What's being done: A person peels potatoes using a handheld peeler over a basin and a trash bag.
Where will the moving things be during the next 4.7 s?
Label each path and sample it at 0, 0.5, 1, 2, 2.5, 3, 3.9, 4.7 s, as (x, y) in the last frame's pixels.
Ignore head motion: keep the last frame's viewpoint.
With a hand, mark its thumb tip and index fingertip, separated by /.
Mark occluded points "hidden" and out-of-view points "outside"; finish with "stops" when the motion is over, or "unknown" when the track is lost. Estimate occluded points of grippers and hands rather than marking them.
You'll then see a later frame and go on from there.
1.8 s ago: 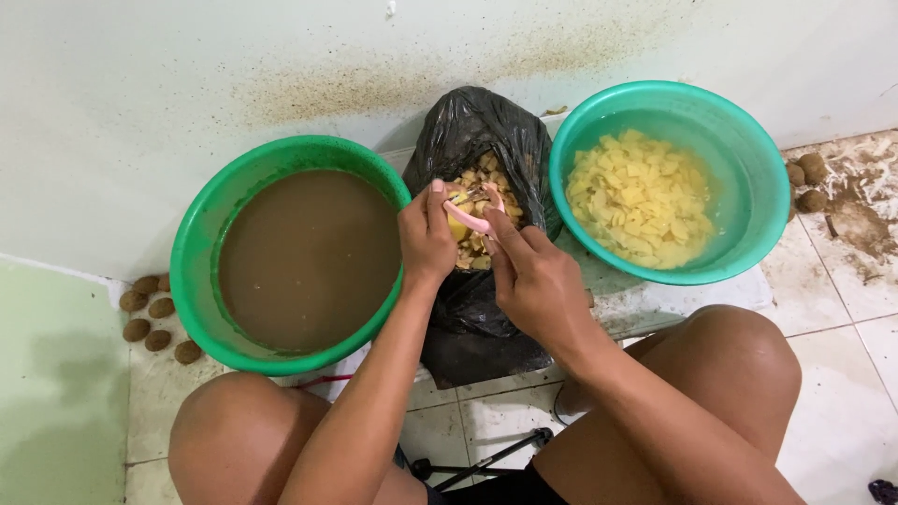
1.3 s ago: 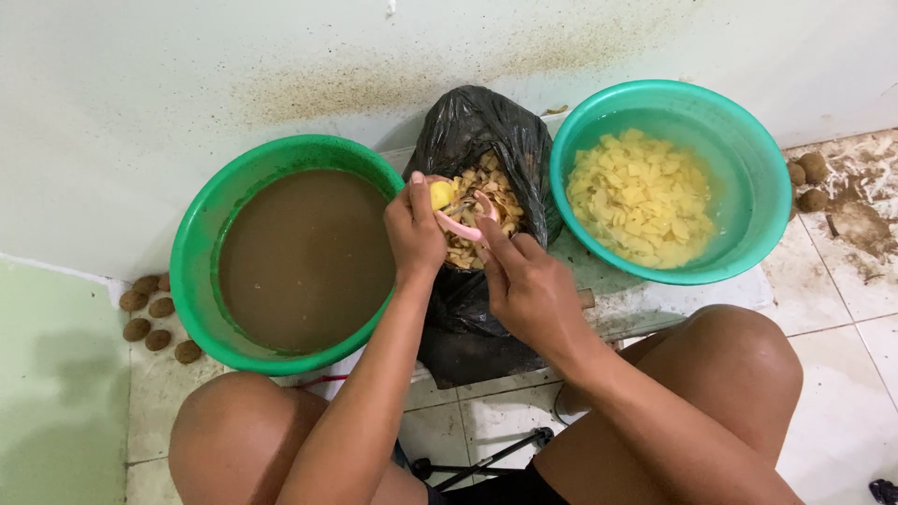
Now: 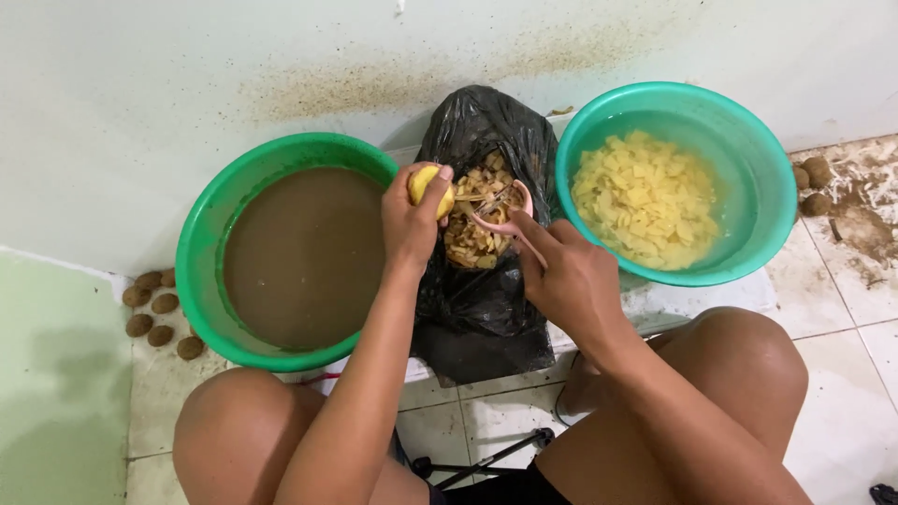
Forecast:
partly peeled yellow potato: (431, 189) (444, 192) (447, 197) (449, 196) (443, 188) (442, 192) (453, 195) (443, 190)
pink Y-shaped peeler: (515, 227) (511, 228) (511, 223) (491, 231) (511, 229) (511, 232) (494, 232) (508, 234)
left hand: (449, 167)/(442, 169) (488, 197)/(447, 175) (420, 174)/(450, 180) (423, 174)/(457, 174) (481, 193)/(447, 165) (479, 194)/(445, 169) (419, 179)/(454, 170) (481, 189)/(442, 165)
right hand: (521, 246)/(509, 217) (518, 247)/(506, 216) (520, 244)/(505, 212) (501, 250)/(489, 214) (517, 246)/(504, 214) (517, 249)/(507, 221) (503, 251)/(489, 213) (513, 251)/(505, 220)

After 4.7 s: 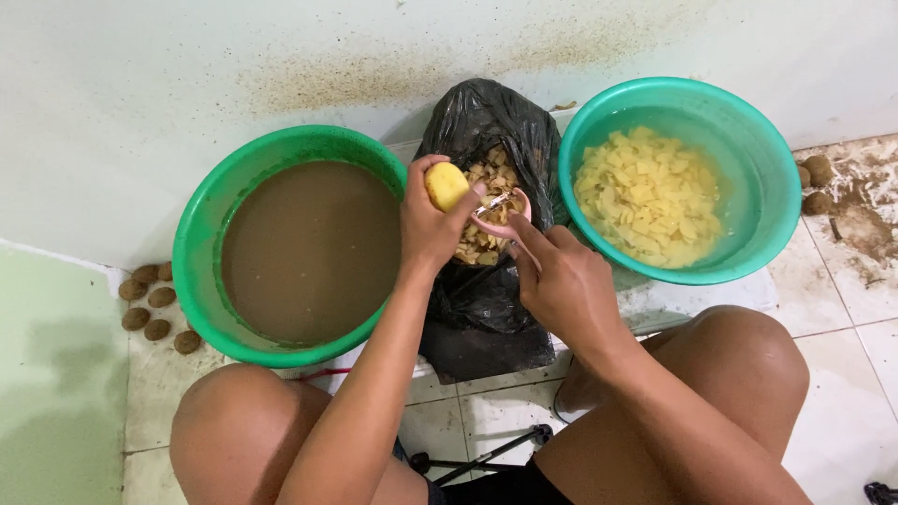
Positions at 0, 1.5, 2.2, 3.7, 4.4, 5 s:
partly peeled yellow potato: (446, 187) (464, 199) (458, 198) (455, 193) (457, 191) (470, 205)
pink Y-shaped peeler: (512, 231) (498, 231) (493, 235) (521, 231) (520, 224) (503, 225)
left hand: (485, 186)/(445, 161) (444, 178)/(470, 176) (439, 175)/(468, 178) (495, 204)/(456, 174) (440, 173)/(452, 162) (446, 177)/(473, 178)
right hand: (517, 249)/(508, 218) (506, 248)/(492, 214) (503, 254)/(489, 220) (524, 250)/(516, 223) (524, 244)/(518, 215) (514, 245)/(499, 206)

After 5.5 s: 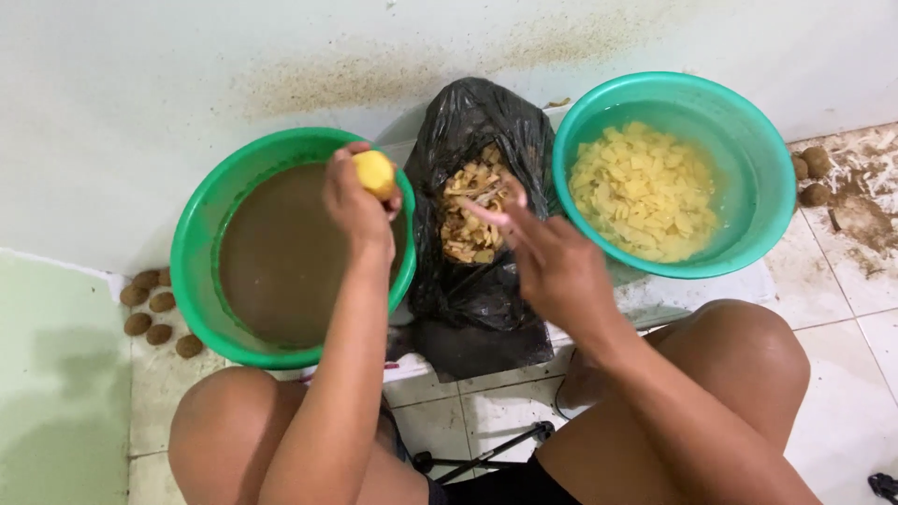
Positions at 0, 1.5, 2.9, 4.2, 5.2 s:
partly peeled yellow potato: (373, 175) (466, 214) (373, 179) (460, 206) (448, 199)
pink Y-shaped peeler: (507, 220) (498, 222) (493, 238) (493, 227) (513, 226)
left hand: (342, 155)/(367, 149) (448, 189)/(479, 190) (346, 160)/(378, 161) (442, 186)/(476, 187) (430, 170)/(448, 177)
right hand: (509, 244)/(495, 210) (506, 236)/(494, 205) (496, 262)/(485, 235) (503, 244)/(488, 210) (520, 245)/(507, 216)

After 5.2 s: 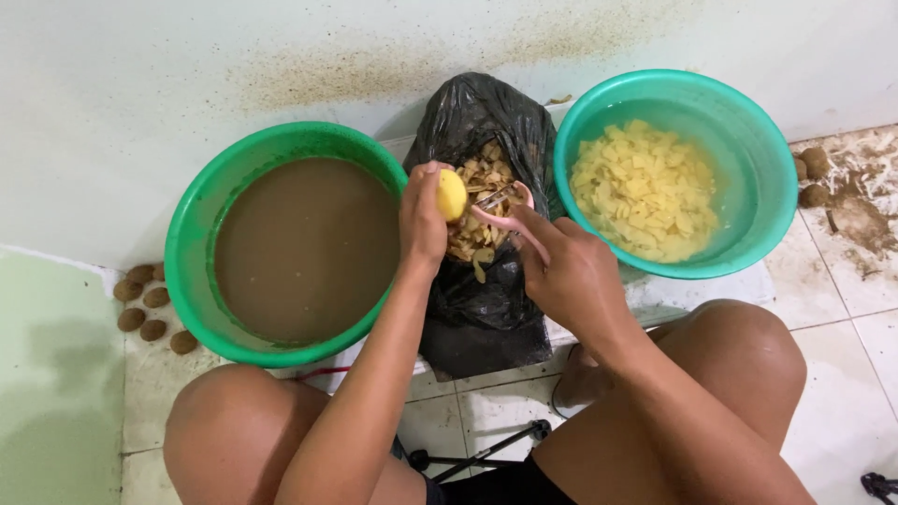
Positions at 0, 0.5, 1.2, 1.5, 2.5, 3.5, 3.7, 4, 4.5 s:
partly peeled yellow potato: (449, 195) (417, 185) (413, 181) (429, 187) (443, 200) (418, 182) (433, 179) (438, 184) (443, 192)
pink Y-shaped peeler: (515, 223) (500, 235) (487, 230) (529, 185) (472, 220) (495, 222) (497, 220) (504, 220) (513, 216)
left hand: (431, 166)/(448, 173) (390, 155)/(419, 157) (386, 151)/(417, 154) (406, 158)/(432, 161) (420, 181)/(445, 180) (399, 155)/(416, 155) (463, 177)/(433, 162) (478, 188)/(443, 169) (437, 163)/(445, 172)
right hand: (521, 243)/(509, 213) (481, 275)/(511, 242) (487, 262)/(496, 258) (526, 206)/(536, 219) (482, 244)/(466, 209) (498, 246)/(483, 214) (504, 244)/(481, 213) (519, 244)/(496, 212) (523, 239)/(506, 204)

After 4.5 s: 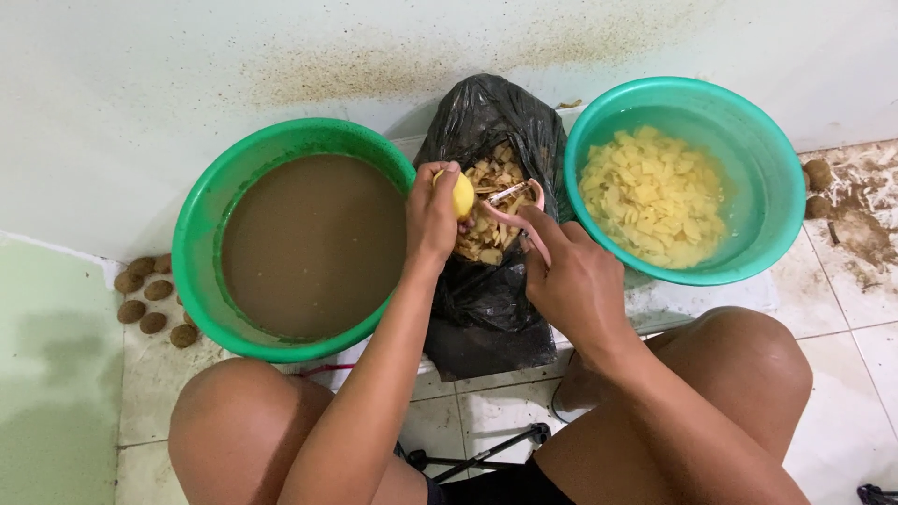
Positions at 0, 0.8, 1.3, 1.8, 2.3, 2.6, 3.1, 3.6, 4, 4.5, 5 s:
partly peeled yellow potato: (457, 195) (461, 195) (455, 196) (456, 199) (452, 198) (419, 184) (445, 185) (465, 188) (476, 199) (473, 208) (471, 208)
pink Y-shaped peeler: (526, 222) (498, 226) (494, 226) (494, 228) (487, 230) (512, 221) (526, 224) (525, 211) (518, 212) (511, 217) (504, 222)
left hand: (453, 166)/(460, 175) (448, 163)/(467, 179) (441, 171)/(464, 176) (446, 175)/(466, 193) (440, 173)/(457, 190) (402, 153)/(426, 175) (484, 192)/(453, 175) (485, 214)/(472, 157) (489, 225)/(496, 172) (454, 181)/(487, 182) (453, 181)/(483, 184)
right hand: (536, 244)/(520, 209) (505, 254)/(493, 213) (500, 253)/(488, 210) (501, 253)/(491, 212) (498, 258)/(483, 216) (515, 252)/(501, 219) (532, 247)/(520, 213) (531, 238)/(520, 201) (527, 235)/(514, 195) (520, 240)/(510, 200) (516, 248)/(502, 205)

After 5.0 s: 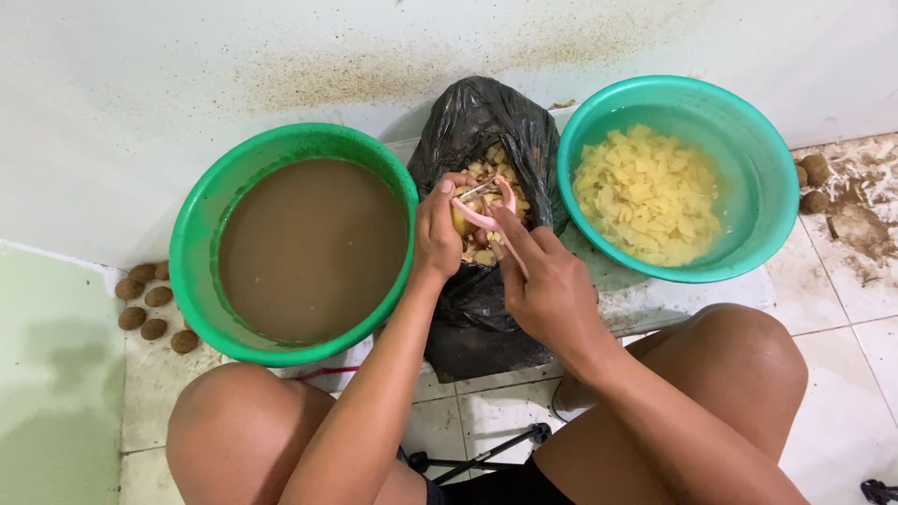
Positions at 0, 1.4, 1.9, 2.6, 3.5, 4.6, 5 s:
partly peeled yellow potato: (464, 210) (465, 210) (463, 209) (425, 187) (467, 214) (440, 194) (446, 192)
pink Y-shaped peeler: (497, 223) (495, 225) (493, 227) (513, 227) (496, 230) (513, 221) (518, 226)
left hand: (446, 184)/(476, 186) (447, 191)/(477, 190) (439, 184)/(473, 188) (457, 182)/(433, 176) (442, 191)/(469, 196) (430, 159)/(446, 177) (487, 193)/(450, 182)

